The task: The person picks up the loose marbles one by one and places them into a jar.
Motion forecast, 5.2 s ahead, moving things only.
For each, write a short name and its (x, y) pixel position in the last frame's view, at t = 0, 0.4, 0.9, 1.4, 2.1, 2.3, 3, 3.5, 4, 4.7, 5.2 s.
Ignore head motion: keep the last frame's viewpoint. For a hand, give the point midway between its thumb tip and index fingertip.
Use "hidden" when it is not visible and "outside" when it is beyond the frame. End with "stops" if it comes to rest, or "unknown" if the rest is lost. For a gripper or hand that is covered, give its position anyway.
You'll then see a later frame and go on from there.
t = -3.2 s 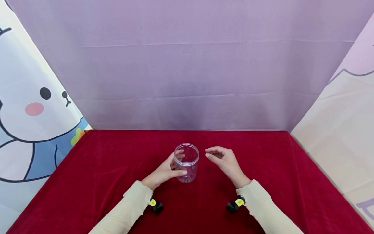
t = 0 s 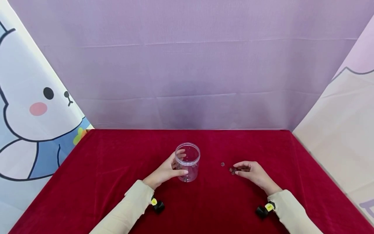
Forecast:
small clear glass marble: (235, 169) (235, 169) (235, 170) (235, 169) (235, 167) (234, 166) (232, 163) (228, 162) (222, 161) (215, 156) (211, 154)
right hand: (234, 170) (234, 171) (234, 172) (234, 171) (234, 169) (234, 168) (231, 165) (227, 164) (221, 163) (214, 158) (210, 156)

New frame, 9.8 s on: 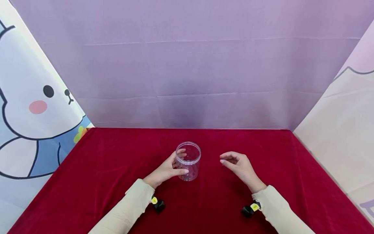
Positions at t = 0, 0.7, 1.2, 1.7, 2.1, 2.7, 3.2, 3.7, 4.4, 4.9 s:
small clear glass marble: hidden (234, 171) (234, 171) (234, 171) (234, 171) (234, 171) (234, 170) (234, 169) (233, 166) (232, 164)
right hand: (220, 160) (229, 165) (231, 168) (233, 169) (234, 169) (233, 172) (232, 173) (233, 171) (232, 167) (231, 165)

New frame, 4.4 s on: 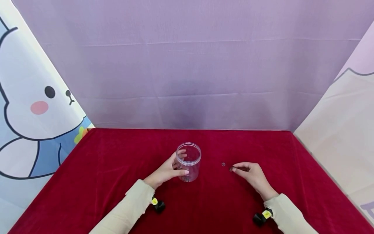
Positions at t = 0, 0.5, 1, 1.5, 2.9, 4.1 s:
small clear glass marble: (233, 168) (232, 166) (230, 164) (224, 162) (211, 157) (201, 150)
right hand: (232, 169) (231, 167) (229, 166) (223, 164) (210, 159) (199, 152)

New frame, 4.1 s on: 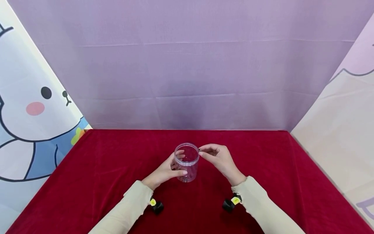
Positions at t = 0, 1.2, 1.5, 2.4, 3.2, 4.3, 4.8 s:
right hand: (198, 152) (197, 152) (204, 154) (222, 160) (225, 165) (227, 169) (228, 170)

